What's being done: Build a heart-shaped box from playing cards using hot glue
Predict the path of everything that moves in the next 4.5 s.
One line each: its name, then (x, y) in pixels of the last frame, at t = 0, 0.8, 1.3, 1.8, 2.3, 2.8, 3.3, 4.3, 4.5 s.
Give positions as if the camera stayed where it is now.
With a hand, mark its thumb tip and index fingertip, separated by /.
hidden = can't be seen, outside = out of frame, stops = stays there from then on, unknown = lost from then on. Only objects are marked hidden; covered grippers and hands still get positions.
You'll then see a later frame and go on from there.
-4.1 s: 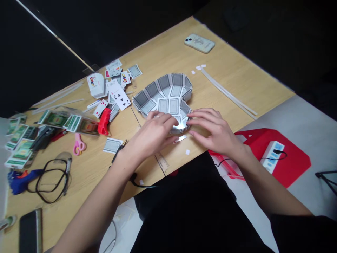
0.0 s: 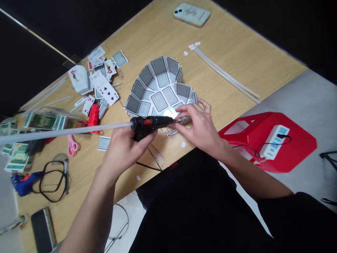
heart-shaped playing card box: (160, 93) (160, 94) (158, 94) (157, 94) (157, 95) (153, 97) (155, 95) stops
black hot glue gun: (148, 124) (142, 126) (134, 127) (128, 128) (92, 159) (105, 162) (108, 162) (103, 158) (103, 158)
left hand: (155, 133)/(151, 136) (149, 134)/(145, 138) (144, 135)/(141, 136) (139, 135)/(135, 140) (103, 157)/(111, 162) (111, 162)/(117, 171) (115, 163)/(108, 182) (167, 123)/(167, 122) (167, 122)/(167, 123)
right hand: (172, 122)/(176, 115) (170, 124)/(176, 115) (170, 124)/(176, 116) (170, 124)/(175, 116) (170, 125)/(174, 121) stops

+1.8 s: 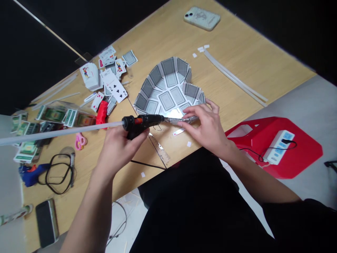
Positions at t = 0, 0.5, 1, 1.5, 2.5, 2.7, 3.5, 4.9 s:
black hot glue gun: (140, 124) (101, 152) (112, 157) (115, 157) (112, 151) stops
left hand: (148, 131)/(143, 136) (111, 151)/(117, 157) (118, 157)/(122, 166) (121, 158)/(113, 177) (175, 121)/(175, 121) (175, 121)/(175, 121) (174, 121)/(174, 122) (172, 120)/(174, 122)
right hand: (178, 122)/(183, 115) (178, 123)/(182, 120) (177, 123)/(179, 122) (180, 121)/(181, 122) (180, 120)/(181, 122) (180, 121)/(181, 122) (182, 121)/(184, 122) (219, 92)/(217, 89)

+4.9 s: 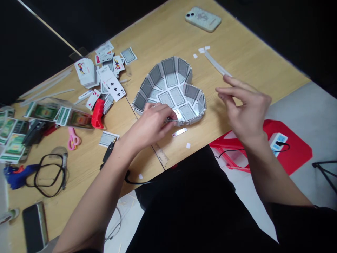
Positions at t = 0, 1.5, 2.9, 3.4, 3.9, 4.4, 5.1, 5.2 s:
left hand: (172, 121)/(174, 123) (173, 123)/(172, 122) (174, 123)/(172, 122) (174, 123)/(172, 122) (172, 122)/(172, 123) (175, 123)/(173, 122) (178, 123)/(175, 123) (180, 124)/(177, 123)
right hand: (220, 95)/(218, 91) (179, 123)/(180, 122) (176, 121)/(177, 124) (176, 121)/(177, 125) (177, 123)/(180, 124) (178, 122)/(179, 125) (181, 123)/(183, 125) (182, 123)/(183, 125)

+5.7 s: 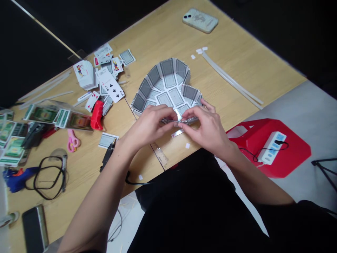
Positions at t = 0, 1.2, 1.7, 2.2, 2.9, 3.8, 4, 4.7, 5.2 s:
left hand: (178, 124)/(176, 123) (182, 124)/(178, 124) (185, 125)/(179, 124) (186, 124)/(179, 124) (184, 124)/(179, 123) (187, 125)/(179, 123) (187, 125)/(179, 123) (186, 124)/(179, 123) (183, 124)/(178, 123)

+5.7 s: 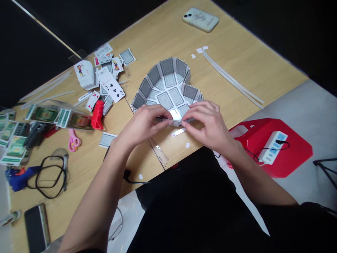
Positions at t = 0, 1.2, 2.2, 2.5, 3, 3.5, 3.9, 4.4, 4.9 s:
heart-shaped playing card box: (167, 93) (167, 93) (163, 98) (164, 97) (165, 97) (163, 98) (163, 98) (166, 97) (152, 62)
black hot glue gun: (107, 155) (107, 155) (107, 155) (107, 155) (107, 155) (107, 155) (111, 162) (108, 166) (90, 172)
left hand: (175, 123)/(172, 122) (172, 123)/(171, 122) (130, 179)/(131, 178) (118, 185)/(116, 185) (117, 182)/(117, 181) (111, 178)/(119, 181) (124, 166)/(121, 179) (120, 177)/(118, 173) (104, 177)/(105, 174)
right hand: (184, 123)/(183, 123) (196, 107)/(191, 112) (187, 119)/(185, 119) (174, 122)/(174, 125) (170, 121)/(171, 125) (191, 103)/(187, 106) (228, 95)/(218, 95) (184, 126)/(185, 126) (178, 86)/(182, 81)

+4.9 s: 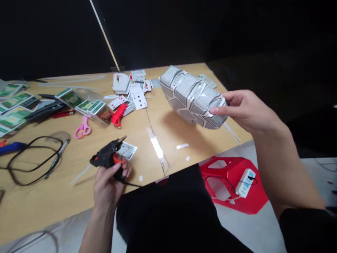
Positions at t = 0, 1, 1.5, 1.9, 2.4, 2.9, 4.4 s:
heart-shaped playing card box: (192, 98) (183, 115) (188, 113) (192, 100) (191, 101) (179, 123) (182, 120)
black hot glue gun: (110, 157) (118, 161) (119, 160) (117, 160) (117, 162) (110, 156) hidden
left hand: (122, 164)/(120, 162) (129, 167)/(130, 164) (130, 166)/(131, 164) (130, 166)/(130, 164) (128, 167)/(130, 167) (123, 161)/(124, 161) unknown
right hand: (209, 113)/(206, 112) (217, 115)/(212, 118) (220, 115)/(213, 117) (231, 105)/(224, 107) (214, 126)/(209, 122) (200, 139)/(199, 142) (200, 138)/(200, 139)

